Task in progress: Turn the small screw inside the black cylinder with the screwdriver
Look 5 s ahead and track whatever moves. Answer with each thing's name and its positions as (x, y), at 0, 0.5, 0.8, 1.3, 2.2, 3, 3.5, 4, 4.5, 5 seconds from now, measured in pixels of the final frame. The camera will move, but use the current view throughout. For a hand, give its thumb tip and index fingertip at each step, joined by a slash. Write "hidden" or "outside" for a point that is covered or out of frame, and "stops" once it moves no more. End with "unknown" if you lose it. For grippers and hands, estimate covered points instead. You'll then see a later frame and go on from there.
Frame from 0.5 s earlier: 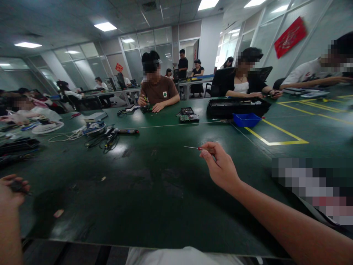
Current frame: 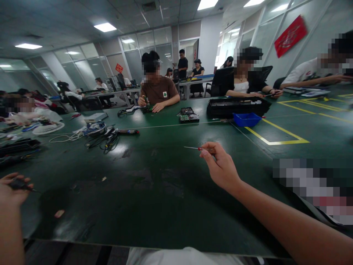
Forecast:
red-handled screwdriver: (200, 149) (200, 149) (200, 149) (200, 158) (198, 156) (200, 158) (196, 159) (197, 161) (195, 161) (199, 155)
black cylinder with silver rim: hidden (74, 153) (121, 145) (174, 159) (176, 161) (177, 163) (176, 162) (177, 163) (175, 162) (178, 164)
right hand: (203, 151)/(201, 148) (203, 151)/(201, 149) (204, 151)/(202, 148) (200, 153)/(199, 155) (200, 154)/(198, 153) (200, 150)/(209, 165) (196, 160)/(195, 158) (199, 158)/(194, 154) (197, 158)/(193, 154) (204, 148)/(200, 153)

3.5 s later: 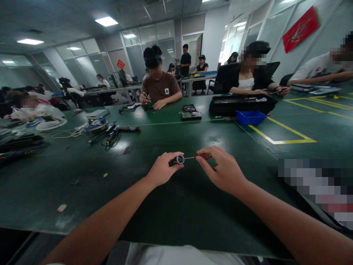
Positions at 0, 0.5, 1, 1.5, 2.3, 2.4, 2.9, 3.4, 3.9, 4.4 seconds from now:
right hand: (198, 158)/(197, 156) (201, 156)/(195, 152) (199, 156)/(194, 152) (206, 146)/(202, 151) (202, 153)/(199, 154) (201, 154)/(198, 154) (200, 154)/(197, 155) (207, 151)/(203, 152) (203, 153)/(201, 155) (203, 152)/(201, 153)

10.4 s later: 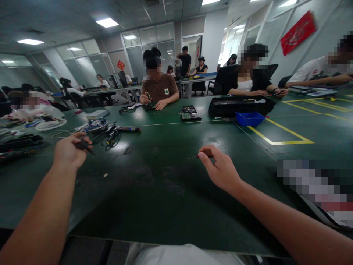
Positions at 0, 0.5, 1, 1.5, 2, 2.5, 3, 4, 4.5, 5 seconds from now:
black cylinder with silver rim: (82, 145) (174, 152) (181, 160) stops
left hand: (83, 142)/(84, 136) (180, 159)/(179, 148) (185, 168)/(188, 155) stops
right hand: (200, 154)/(199, 154) (200, 153)/(200, 155) (205, 154)/(202, 151) (206, 152)/(204, 149) (204, 154)/(202, 152) (204, 154)/(200, 155) (205, 153)/(198, 149) (206, 147)/(204, 149) (207, 148)/(204, 148) (207, 151)/(205, 152)

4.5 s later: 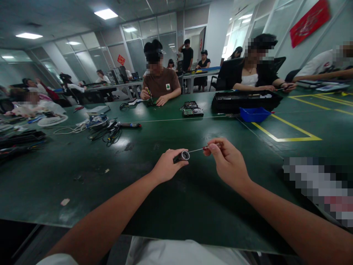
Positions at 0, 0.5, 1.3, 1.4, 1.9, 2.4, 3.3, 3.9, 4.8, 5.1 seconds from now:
right hand: (210, 144)/(207, 144) (210, 147)/(208, 148) (205, 149)/(204, 152) (206, 149)/(204, 151) (206, 151)/(205, 150) (206, 149)/(206, 149) (212, 143)/(209, 146) (208, 147)/(205, 147) (206, 147)/(204, 148) (212, 146)/(209, 145)

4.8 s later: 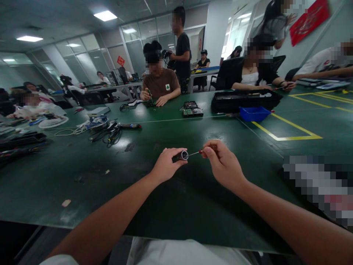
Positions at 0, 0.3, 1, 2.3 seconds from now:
red-handled screwdriver: (202, 152) (206, 148) (205, 150) (211, 146)
black cylinder with silver rim: (181, 155) (181, 156) (179, 156) (194, 161)
left hand: (186, 161)/(187, 150) (186, 162)/(187, 151) (184, 161)/(184, 150) (198, 166)/(198, 162)
right hand: (205, 148)/(203, 148) (211, 146)/(208, 145) (210, 145)/(207, 147) (218, 143)/(215, 143)

